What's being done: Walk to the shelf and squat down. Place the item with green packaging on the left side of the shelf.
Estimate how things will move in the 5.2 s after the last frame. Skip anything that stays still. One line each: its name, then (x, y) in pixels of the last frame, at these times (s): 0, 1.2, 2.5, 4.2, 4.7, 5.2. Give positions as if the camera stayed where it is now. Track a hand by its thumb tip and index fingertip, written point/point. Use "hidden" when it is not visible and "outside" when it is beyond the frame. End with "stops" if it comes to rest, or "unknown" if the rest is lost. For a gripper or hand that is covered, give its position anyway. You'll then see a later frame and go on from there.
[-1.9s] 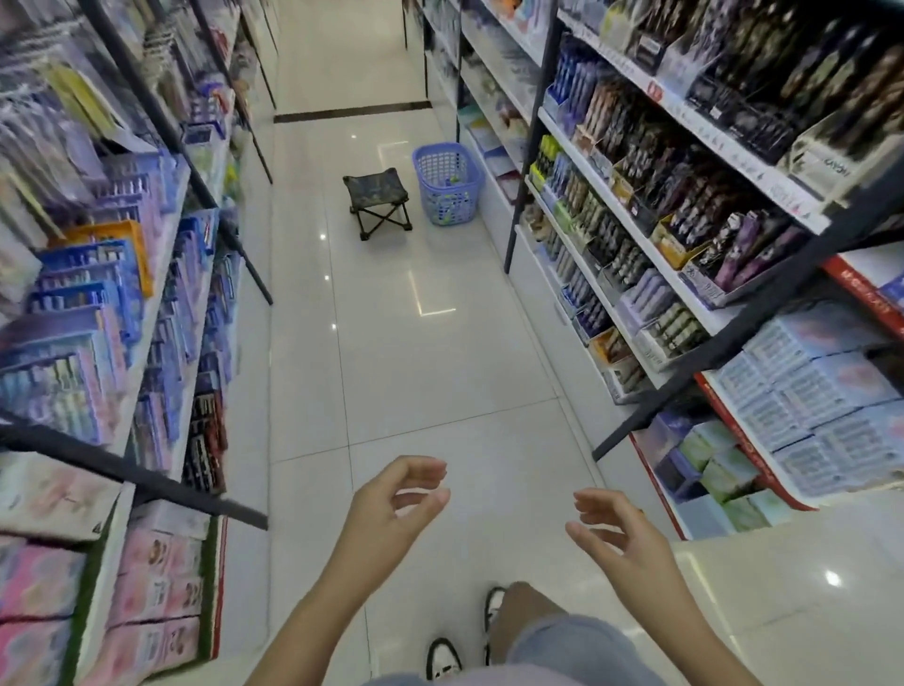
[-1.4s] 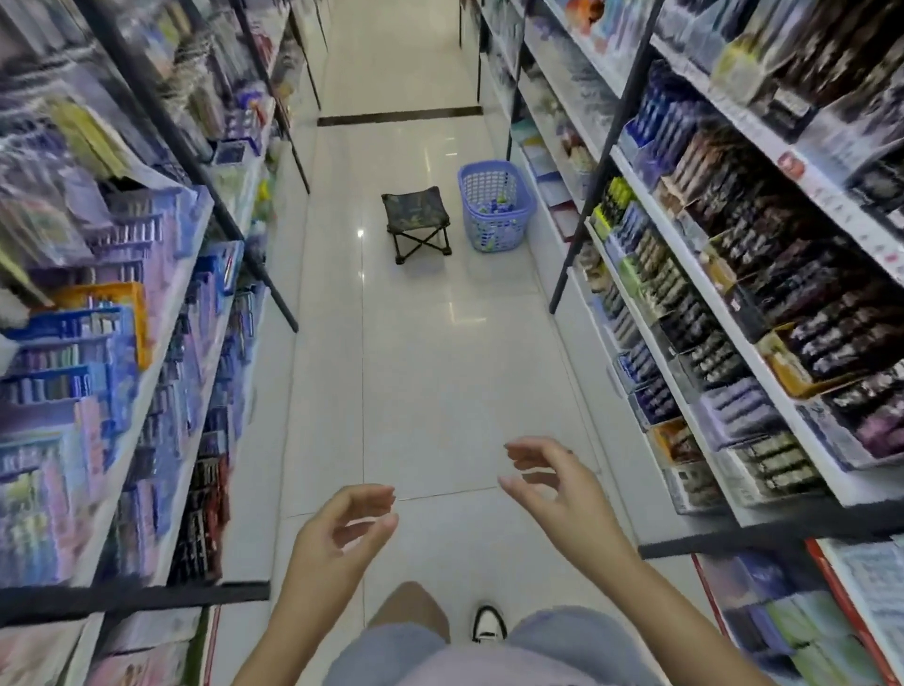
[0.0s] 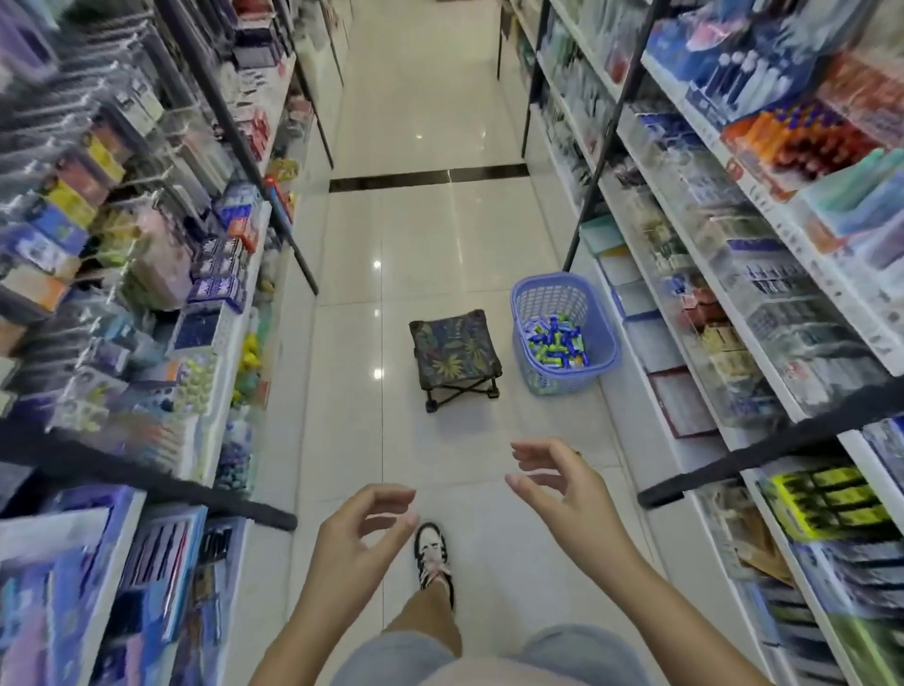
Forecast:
left hand: (415, 514)/(415, 503) (583, 154)/(580, 165) (545, 356)/(568, 357) (582, 371)/(587, 374) (573, 361)/(567, 359) (533, 338)/(544, 345)
right hand: (509, 478)/(512, 453) (618, 221)/(626, 212) (546, 369)/(548, 377) (580, 376)/(574, 380) (575, 361)/(570, 368) (535, 336)/(533, 339)

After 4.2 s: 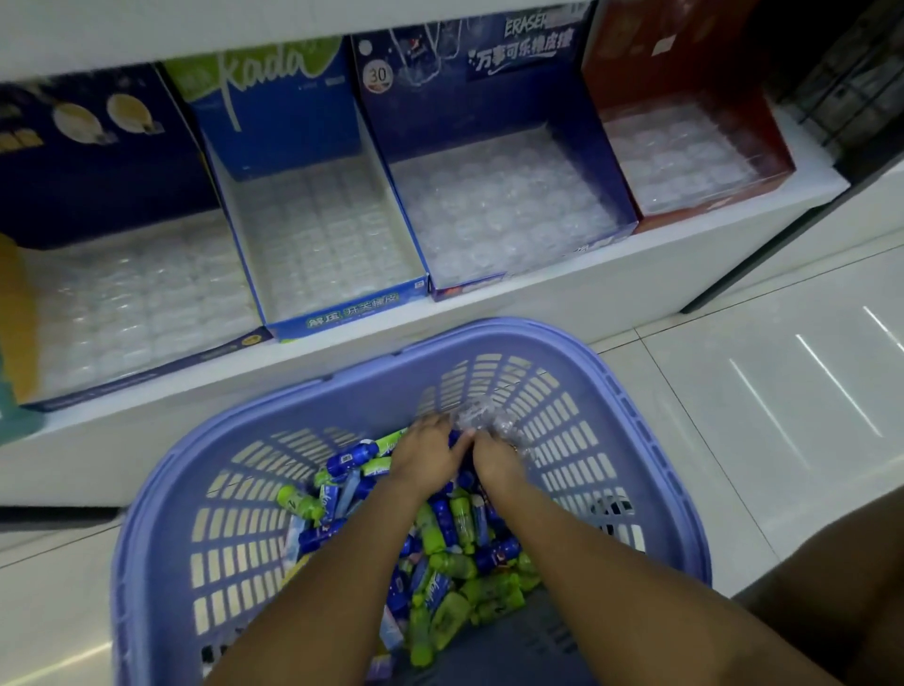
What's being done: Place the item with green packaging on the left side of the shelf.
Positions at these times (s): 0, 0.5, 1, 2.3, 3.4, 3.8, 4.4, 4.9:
lime green eraser case: hidden hidden hidden hidden hidden (430, 494) (382, 455) outside
lime green eraser case: hidden hidden hidden hidden (361, 513) (375, 502) (257, 470) outside
left hand: (471, 427)/(459, 411) (446, 453)/(436, 470) (396, 601)/(396, 547) (448, 546)/(431, 555) (350, 580)/(331, 586) (375, 520)/(362, 469) (267, 430)/(304, 441) outside
right hand: (483, 430)/(477, 443) (453, 447)/(451, 457) (421, 615)/(419, 613) (454, 535)/(445, 548) (452, 474)/(434, 469) (432, 510)/(443, 498) (351, 485)/(339, 452) outside

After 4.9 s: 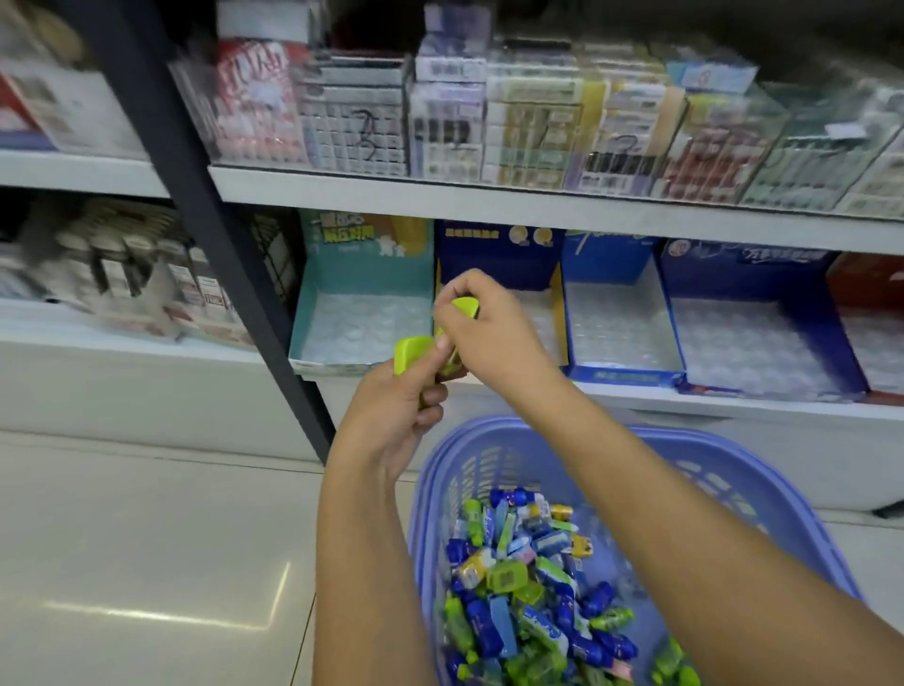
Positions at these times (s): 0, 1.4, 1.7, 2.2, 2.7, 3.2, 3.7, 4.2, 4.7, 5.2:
lime green eraser case: (462, 314) (339, 281) (331, 282) (330, 273) stops
lime green eraser case: (414, 354) (291, 346) (299, 351) (361, 275) stops
lime green eraser case: (528, 593) (528, 593) (528, 593) (528, 593) (528, 593) (528, 593) (528, 593) (528, 593) (526, 593) (499, 445)
lime green eraser case: (507, 576) (507, 576) (507, 576) (507, 576) (507, 576) (507, 576) (507, 576) (518, 576) (511, 533) (461, 414)
left hand: (448, 338)/(452, 353) (305, 320)/(320, 330) (277, 320)/(326, 317) (376, 321)/(343, 290) (391, 344)/(370, 341) (393, 345)/(369, 330) (481, 373)/(477, 397) (499, 561)/(503, 546) (506, 534)/(495, 528) (460, 398)/(473, 410)
right hand: (434, 307)/(435, 307) (337, 264)/(346, 259) (316, 262)/(310, 256) (363, 271)/(366, 251) (363, 276)/(361, 267) (370, 272)/(364, 278) (496, 398)/(495, 393) (546, 596)/(532, 578) (527, 606)/(527, 586) (502, 460)/(496, 435)

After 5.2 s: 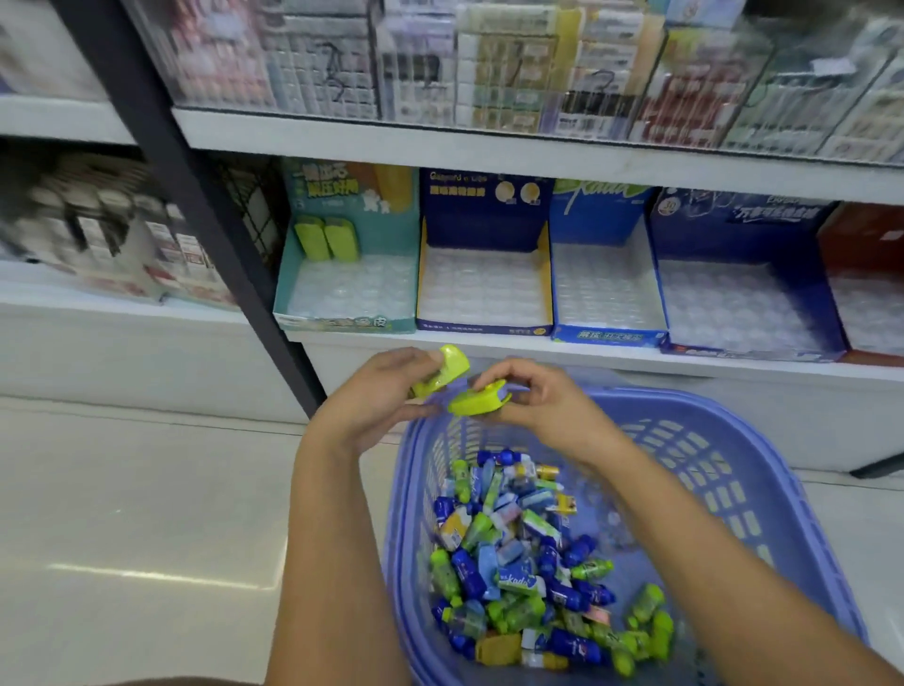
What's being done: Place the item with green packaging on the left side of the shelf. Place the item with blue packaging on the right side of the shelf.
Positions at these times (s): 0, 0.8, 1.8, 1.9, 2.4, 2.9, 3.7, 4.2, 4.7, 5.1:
lime green eraser case: (479, 400) (312, 244) stops
lime green eraser case: (442, 371) (261, 333) (278, 308) (292, 307) (310, 260) (344, 248) stops
left hand: (442, 356)/(455, 368) (264, 331)/(268, 328) (268, 312)/(281, 301) (277, 301)/(293, 283) (283, 257)/(322, 259) (379, 312)/(359, 288) (381, 312)/(363, 289) (494, 417)/(489, 437) (481, 502)/(477, 495) (495, 496)/(478, 497)
right hand: (483, 415)/(476, 391) (314, 246)/(310, 216) (314, 293)/(273, 242) (306, 337)/(274, 287) (316, 272)/(292, 248) (339, 248)/(334, 226) (354, 242)/(331, 211) (547, 471)/(543, 458) (533, 531)/(549, 531) (546, 495)/(549, 493)

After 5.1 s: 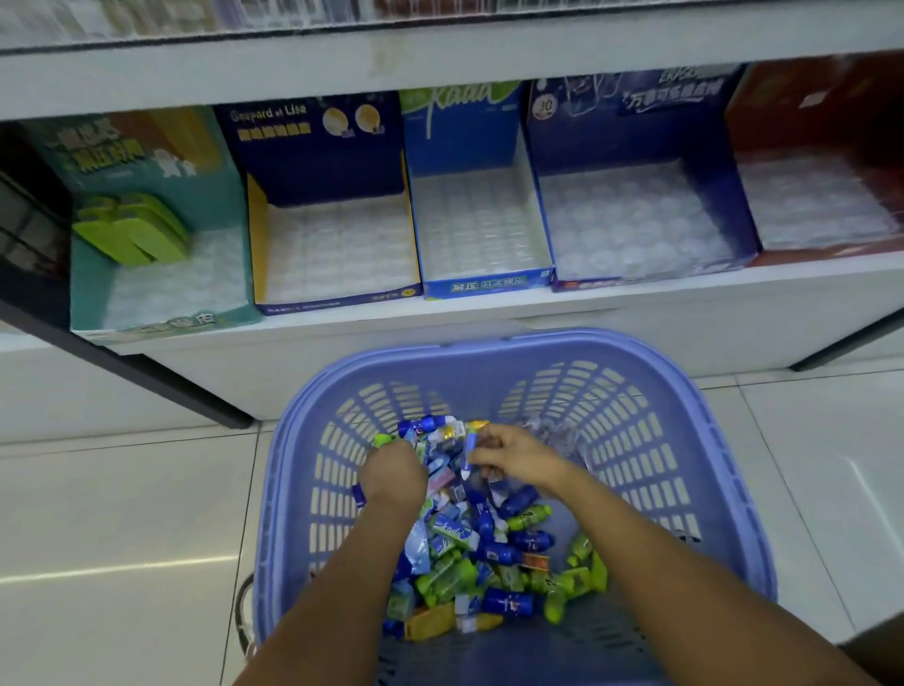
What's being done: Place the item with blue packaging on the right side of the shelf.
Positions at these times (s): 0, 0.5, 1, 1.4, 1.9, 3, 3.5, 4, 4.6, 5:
blue and green Kada eraser: (469, 450) (448, 347) (309, 160) (301, 189) (328, 150) (432, 159) (427, 152) stops
blue and green Kada eraser: hidden (368, 355) (277, 286) (273, 284) (275, 279) (371, 246) (430, 182) (432, 164) stops
left hand: (422, 465)/(404, 470) (380, 357)/(365, 366) (277, 284)/(271, 287) (274, 283)/(270, 284) (275, 278)/(271, 281) (366, 249)/(372, 242) (428, 237)/(418, 205) (483, 287)/(473, 239) (473, 299)/(473, 324) (477, 509)/(479, 516)
right hand: (468, 458)/(469, 457) (426, 333)/(398, 353) (286, 165)/(296, 153) (287, 182)/(282, 164) (319, 140)/(323, 146) (423, 166)/(429, 156) (439, 152)/(446, 131) (437, 133)/(451, 128) (464, 264)/(469, 258) (534, 478)/(515, 468)

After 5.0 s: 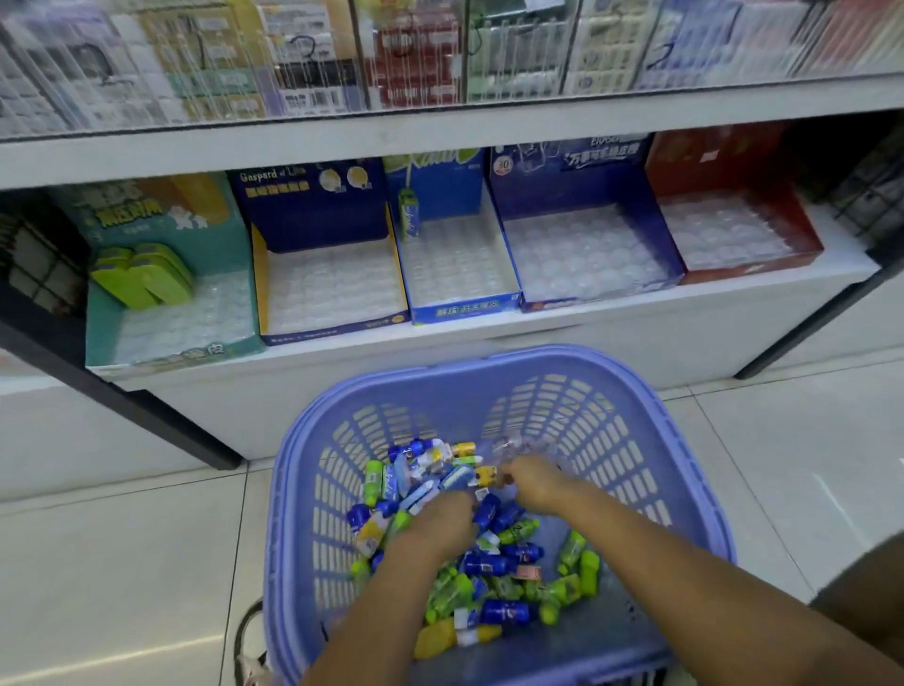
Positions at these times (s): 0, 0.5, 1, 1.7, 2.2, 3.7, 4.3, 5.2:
blue Pepsi bottle-shaped eraser: (506, 516) (505, 515) (524, 417) (613, 217) (697, 192) (649, 178) stops
blue Pepsi bottle-shaped eraser: (486, 511) (486, 505) (476, 414) (582, 241) (599, 190) (670, 200) (654, 184) (598, 195)
left hand: (469, 521)/(471, 528) (492, 522)/(473, 509) (466, 409)/(472, 417) (565, 222)/(570, 248) (589, 183)/(588, 177) (650, 174)/(642, 180) (636, 161)/(632, 153) (601, 175)/(595, 167)
right hand: (519, 487)/(501, 481) (505, 508)/(496, 493) (518, 425)/(504, 416) (594, 231)/(594, 215) (679, 195)/(680, 213) (645, 211)/(677, 190) (666, 190)/(656, 191) (611, 253)/(606, 245)

